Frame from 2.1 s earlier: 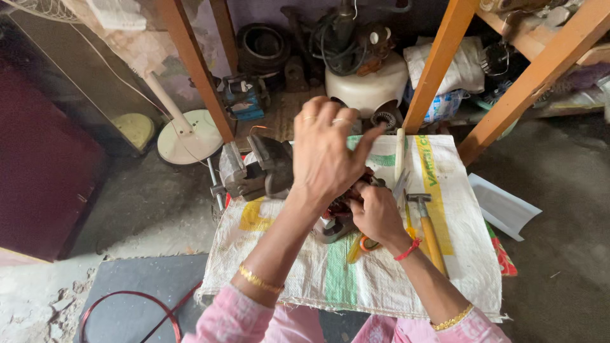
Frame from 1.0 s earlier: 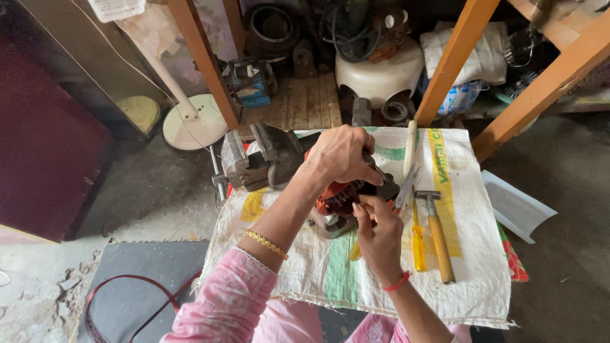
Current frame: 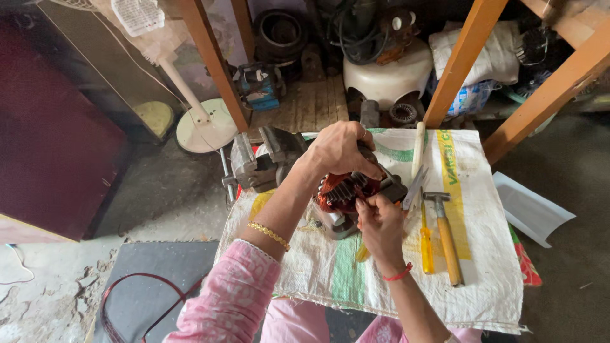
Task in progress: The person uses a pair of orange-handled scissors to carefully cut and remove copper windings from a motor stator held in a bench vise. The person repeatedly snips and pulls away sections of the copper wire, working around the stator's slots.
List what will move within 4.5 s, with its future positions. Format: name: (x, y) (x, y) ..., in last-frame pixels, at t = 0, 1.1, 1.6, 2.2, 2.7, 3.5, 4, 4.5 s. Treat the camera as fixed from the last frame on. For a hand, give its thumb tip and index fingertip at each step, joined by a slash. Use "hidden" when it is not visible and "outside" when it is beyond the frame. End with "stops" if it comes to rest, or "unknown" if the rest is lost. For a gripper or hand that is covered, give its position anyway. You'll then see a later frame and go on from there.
left hand: (376, 177)/(367, 150) (379, 179)/(370, 154) (377, 176)/(370, 150) (376, 186)/(368, 156) (331, 117)/(328, 114) (335, 175)/(342, 170) (332, 174)/(328, 151) (329, 173)/(324, 157)
right hand: (359, 202)/(359, 212) (362, 194)/(363, 198) (364, 195)/(368, 199) (356, 216)/(356, 208) (368, 200)/(371, 200) (359, 191)/(359, 186) (349, 212)/(348, 205) (345, 208)/(351, 209)

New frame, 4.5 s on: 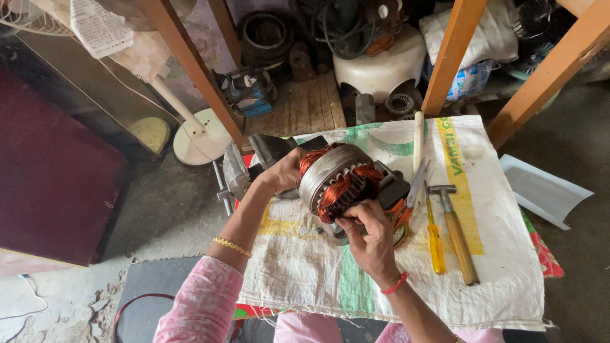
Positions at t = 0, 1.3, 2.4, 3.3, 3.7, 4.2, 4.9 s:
left hand: (322, 179)/(317, 161) (310, 185)/(312, 176) (322, 174)/(319, 179) (324, 168)/(317, 160) (327, 183)/(323, 155) (329, 178)/(342, 165) (331, 171)/(340, 157)
right hand: (338, 218)/(346, 218) (358, 218)/(354, 209) (346, 215)/(351, 216) (354, 217)/(356, 213) (367, 206)/(373, 198) (365, 204)/(369, 182) (352, 183)/(365, 149)

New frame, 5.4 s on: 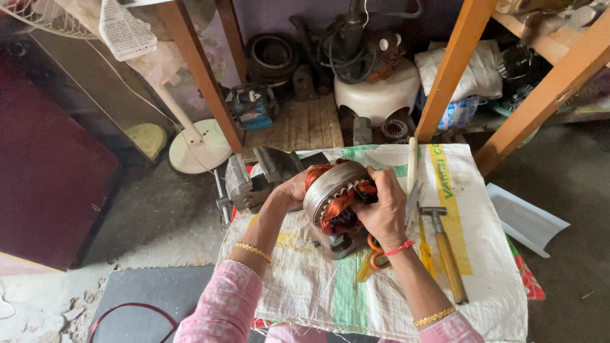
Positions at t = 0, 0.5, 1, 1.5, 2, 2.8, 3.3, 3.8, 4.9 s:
right hand: (352, 196)/(367, 171) (349, 193)/(373, 177) (349, 205)/(393, 174) (355, 209)/(377, 195) (355, 208)/(377, 192) (355, 215)/(356, 205) (364, 211)/(359, 203) (356, 207)/(355, 208) (355, 218)/(353, 212)

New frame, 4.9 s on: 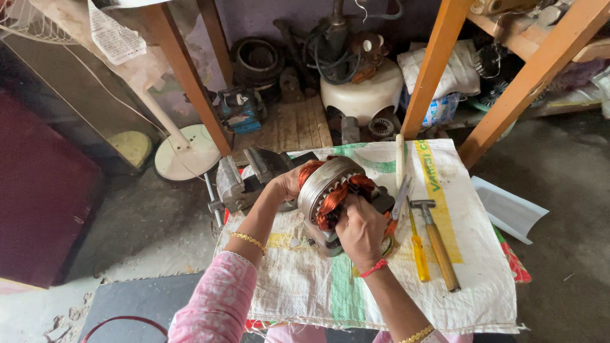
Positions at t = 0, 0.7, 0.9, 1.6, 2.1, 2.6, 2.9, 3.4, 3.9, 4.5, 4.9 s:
left hand: (327, 190)/(335, 170) (328, 182)/(339, 171) (329, 185)/(339, 171) (322, 179)/(331, 172) (297, 167)/(310, 177) (303, 172)/(311, 182) (303, 133)/(303, 134) (370, 166)/(366, 160) stops
right hand: (350, 213)/(348, 207) (355, 213)/(353, 204) (354, 210)/(352, 206) (353, 216)/(352, 208) (344, 236)/(352, 206) (361, 244)/(364, 207) (359, 244)/(353, 205) (358, 246)/(360, 211) (360, 243)/(359, 212) (366, 234)/(356, 213) (362, 232)/(354, 206)

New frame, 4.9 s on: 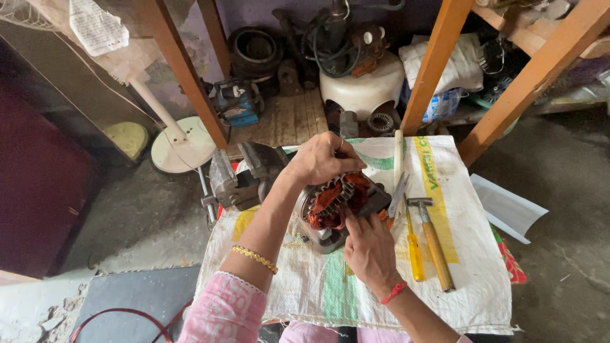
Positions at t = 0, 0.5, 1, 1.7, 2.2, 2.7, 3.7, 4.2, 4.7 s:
left hand: (360, 167)/(357, 162) (361, 168)/(359, 162) (358, 168)/(357, 162) (364, 157)/(346, 136) (364, 160)/(343, 152) (365, 171)/(346, 161) stops
right hand: (354, 233)/(346, 206) (353, 234)/(344, 203) (352, 228)/(345, 213) (329, 203)/(329, 209) (317, 244)/(321, 209) (376, 216)/(385, 208) (316, 236)/(322, 214) (331, 250)/(344, 217) (358, 247)/(368, 234)

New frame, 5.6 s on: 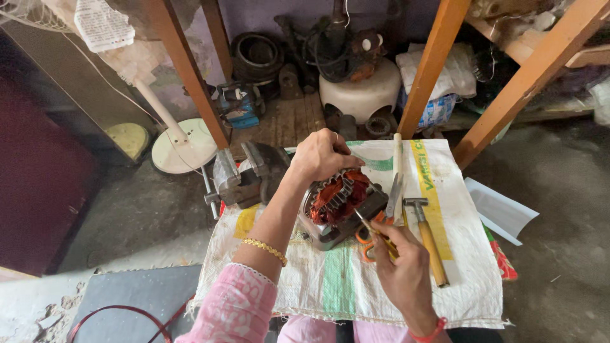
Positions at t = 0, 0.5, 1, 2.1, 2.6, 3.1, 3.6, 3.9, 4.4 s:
small yellow-handled screwdriver: (384, 242) (368, 233) (367, 231) (371, 224) (368, 223) (399, 233) stops
right hand: (378, 238)/(377, 224) (361, 230)/(360, 217) (363, 230)/(364, 215) (362, 221)/(362, 211) (358, 221)/(360, 217) (388, 231)/(390, 224) (345, 221)/(342, 211) (349, 215)/(346, 203) (341, 215)/(349, 208)

